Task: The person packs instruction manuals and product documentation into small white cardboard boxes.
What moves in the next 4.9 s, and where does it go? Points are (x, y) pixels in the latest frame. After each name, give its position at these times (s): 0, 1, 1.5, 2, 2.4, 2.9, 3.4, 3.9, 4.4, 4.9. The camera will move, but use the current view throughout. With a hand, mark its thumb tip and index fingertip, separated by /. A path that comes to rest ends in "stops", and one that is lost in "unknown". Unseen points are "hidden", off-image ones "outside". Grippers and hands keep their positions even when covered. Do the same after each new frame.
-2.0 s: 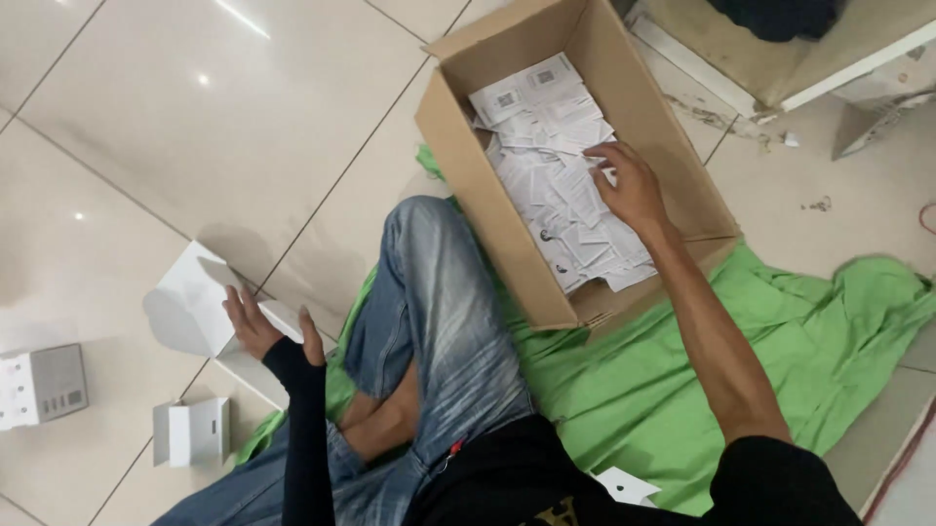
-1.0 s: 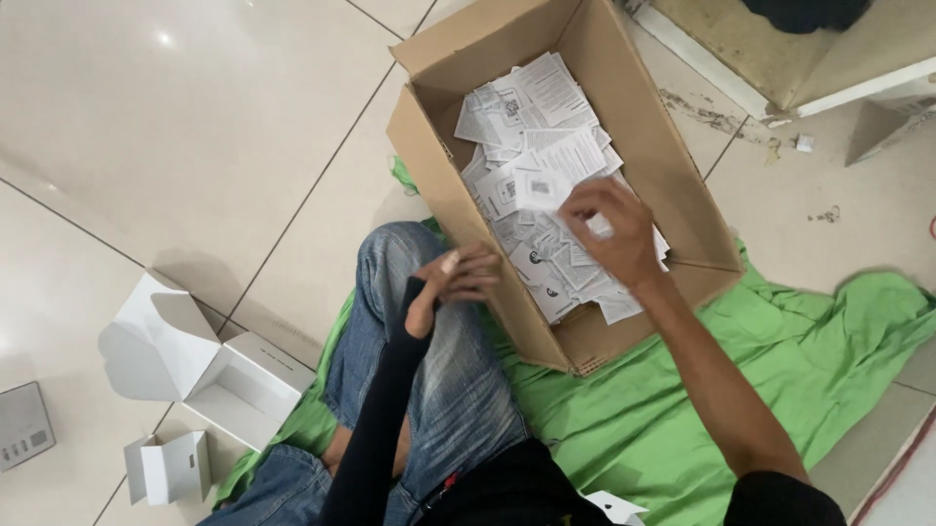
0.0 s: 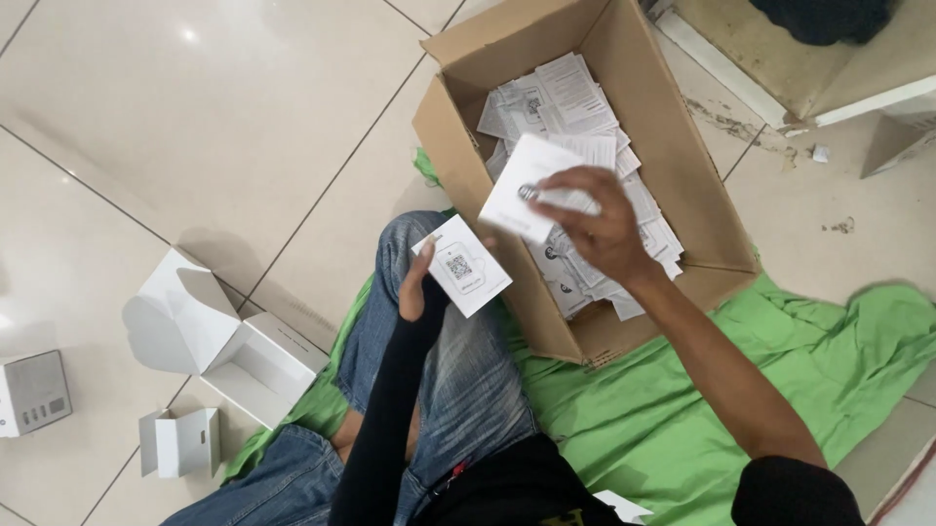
bunch of white instruction leaflets: (462, 266) (421, 275) (380, 313) (263, 365) (269, 367) (269, 367) hidden hidden hidden hidden
folded white cardboard insert with slots: (180, 441) (180, 441) (180, 441) (180, 441) (161, 471) (260, 435) (238, 393) (250, 394) outside outside
left hand: (443, 250)/(470, 237) (406, 273)/(405, 254) (360, 307)/(366, 292) (262, 378)/(243, 370) (214, 471)/(202, 459) (258, 430)/(246, 409) (249, 379)/(226, 359) (253, 362)/(242, 352) outside outside
right hand: (563, 202)/(536, 198) (529, 100)/(536, 87) (387, 309)/(380, 284) (262, 392)/(240, 363) (172, 472)/(139, 474) (278, 397)/(255, 386) (248, 366)/(234, 362) (266, 359)/(254, 357) outside outside

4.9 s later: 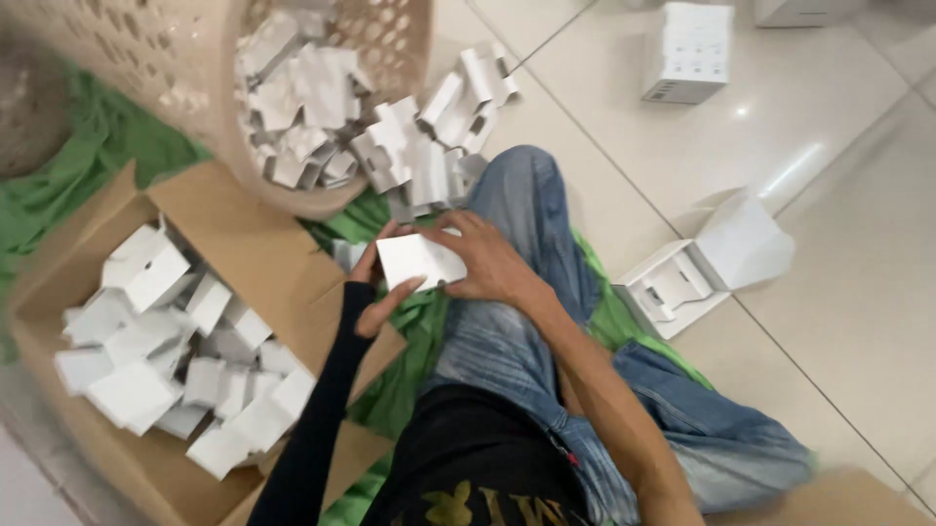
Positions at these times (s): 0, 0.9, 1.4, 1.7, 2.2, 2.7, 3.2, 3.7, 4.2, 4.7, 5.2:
small white product box: (684, 282) (684, 282) (684, 282) (715, 303) (735, 310) (744, 320) (717, 321) (732, 292) (709, 301) (711, 298) (782, 293)
white cardboard insert with round hole: (421, 262) (742, 327) (718, 321) (721, 309) (722, 324) (722, 324) hidden hidden hidden hidden hidden
left hand: (416, 281)/(391, 226) (717, 302)/(756, 272) (695, 302)/(736, 251) (691, 301)/(722, 251) (758, 265)/(756, 221) (718, 298)/(764, 264) (685, 286)/(701, 243) (678, 310)/(696, 272) (666, 301)/(647, 303) (674, 299)/(653, 303) (758, 275)/(725, 264)
right hand: (448, 291)/(424, 233) (769, 375)/(801, 335) (732, 353)/(778, 322) (726, 335)/(805, 309) (814, 303)/(847, 302) (782, 336)/(814, 313) (776, 364)/(784, 337) (719, 340)/(742, 325) (713, 348)/(731, 335) (704, 348)/(734, 329) (803, 326)/(828, 314)

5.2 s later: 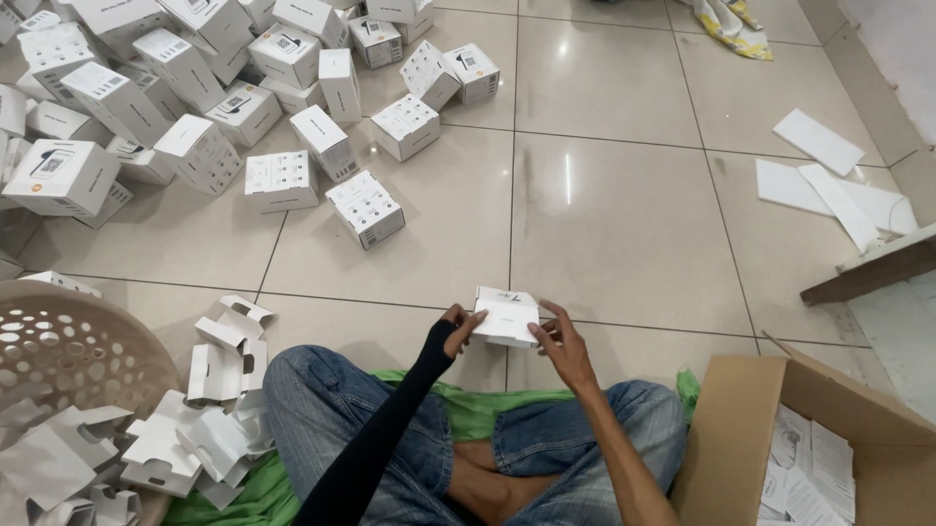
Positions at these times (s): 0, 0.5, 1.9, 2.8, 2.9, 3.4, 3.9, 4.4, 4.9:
small white product box: (505, 317) (528, 334) hidden hidden hidden hidden hidden hidden hidden
small white product box: (366, 209) (366, 209) (362, 198) (514, 196) (520, 195) (523, 325) (499, 354) (496, 349) (492, 377)
left hand: (484, 318)/(467, 325) (496, 365)/(515, 334) (372, 242)/(355, 228) (415, 277)/(450, 208) (414, 295)/(452, 220) (442, 313)/(464, 286) (456, 378)/(448, 374) (453, 348)/(429, 342) (464, 391)/(472, 383)
right hand: (530, 329)/(542, 304) (544, 382)/(548, 367) (391, 236)/(406, 206) (605, 271)/(594, 211) (615, 295)/(603, 234) (581, 341)/(567, 345) (504, 375)/(531, 344) (518, 357)/(523, 320) (529, 345)/(531, 323)

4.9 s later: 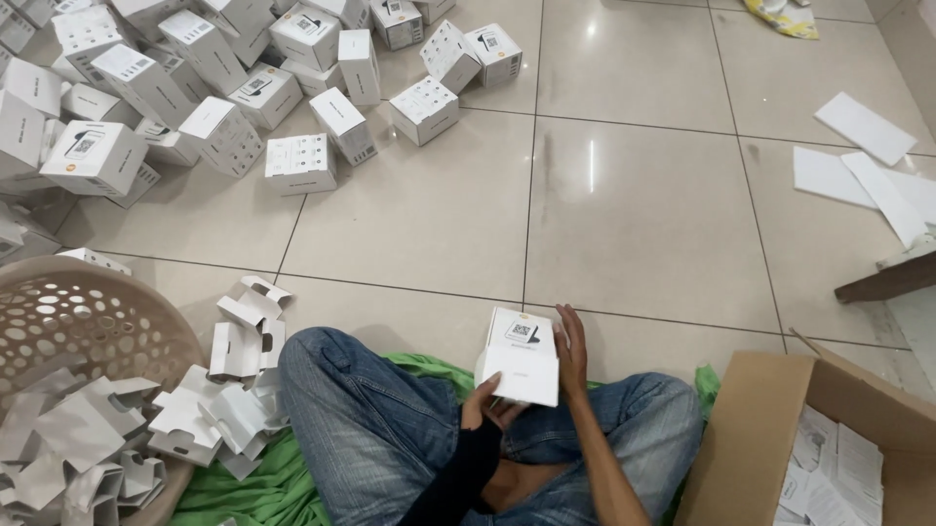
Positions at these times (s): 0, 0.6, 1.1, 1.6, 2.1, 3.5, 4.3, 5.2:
small white product box: (519, 355) (538, 328) (506, 353) stops
bunch of white instruction leaflets: hidden hidden (901, 452) (888, 502) (783, 425) (464, 361) (464, 361) hidden
folded white cardboard insert with slots: (254, 301) (254, 301) (254, 301) (254, 301) (254, 301) (254, 301) (300, 276) (498, 378)
left hand: (491, 367)/(498, 361) (542, 345)/(553, 298) (640, 385)/(659, 339) (780, 477)/(790, 462) (708, 419)/(696, 398) (357, 345)/(328, 311) (257, 289)/(250, 275) (467, 380)/(466, 361)
right hand: (555, 326)/(559, 305) (716, 473)/(710, 449) (856, 458)/(877, 453) (839, 489)/(834, 447) (838, 445)/(848, 436) (393, 327)/(389, 311) (332, 312)/(320, 296) (508, 363)/(503, 359)

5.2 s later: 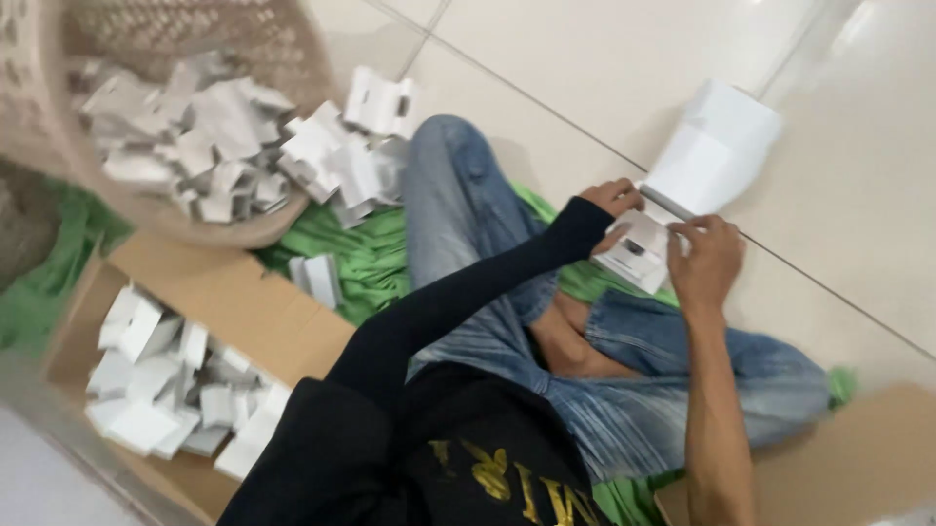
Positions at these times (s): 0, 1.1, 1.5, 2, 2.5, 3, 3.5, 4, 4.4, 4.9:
folded white cardboard insert with slots: (641, 241) (669, 231) (669, 231) (669, 231) (669, 231) (669, 231) hidden hidden hidden hidden
white cardboard insert with round hole: hidden (267, 403) (351, 342) (355, 309) (570, 294) (675, 270) (693, 245) (697, 240) (706, 246) (699, 236)
left hand: (622, 227)/(636, 208) (275, 440)/(239, 380) (289, 365)/(280, 323) (319, 334)/(294, 293) (524, 307)/(529, 247) (640, 260)/(666, 213) (663, 238)/(693, 187) (665, 247)/(692, 177) (662, 253)/(695, 196) (672, 243)/(697, 173)
right hand: (675, 234)/(673, 228) (309, 383)/(288, 376) (342, 361)/(309, 311) (372, 322)/(362, 300) (589, 337)/(615, 337) (703, 314)/(735, 259) (721, 279)/(755, 227) (714, 272)/(764, 224) (724, 285)/(771, 231) (714, 260)/(772, 218)

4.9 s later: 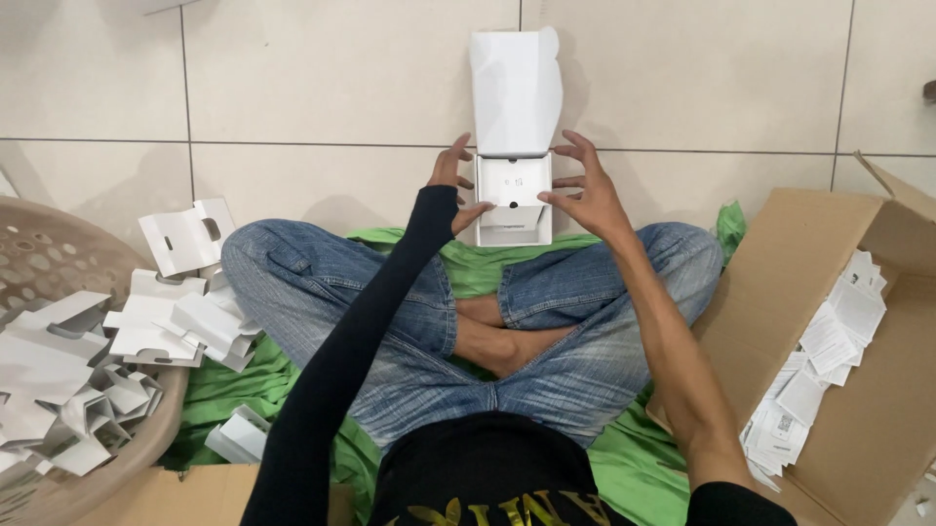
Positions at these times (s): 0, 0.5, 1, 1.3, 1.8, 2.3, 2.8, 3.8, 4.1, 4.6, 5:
small white product box: (513, 187) (524, 166) (530, 182) (523, 181) (511, 189) (511, 178) (529, 215) hidden hidden outside outside
small white product box: hidden outside outside outside outside outside outside outside outside (345, 112) (464, 183)
left hand: (496, 211)/(471, 140) (508, 144)/(478, 86) (486, 186)/(486, 132) (487, 195)/(479, 133) (494, 195)/(467, 144) (487, 215)/(472, 167) (503, 252)/(523, 186) (280, 60)/(223, 6) outside (321, 130)/(298, 101) (461, 232)/(471, 176)
right hand: (535, 206)/(554, 138) (552, 139)/(571, 104) (555, 188)/(556, 145) (556, 196)/(557, 146) (538, 189)/(552, 151) (533, 227)/(543, 187) (549, 258)/(549, 210) (317, 108)/(298, 54) outside (395, 120)/(410, 116) (524, 159)/(512, 150)

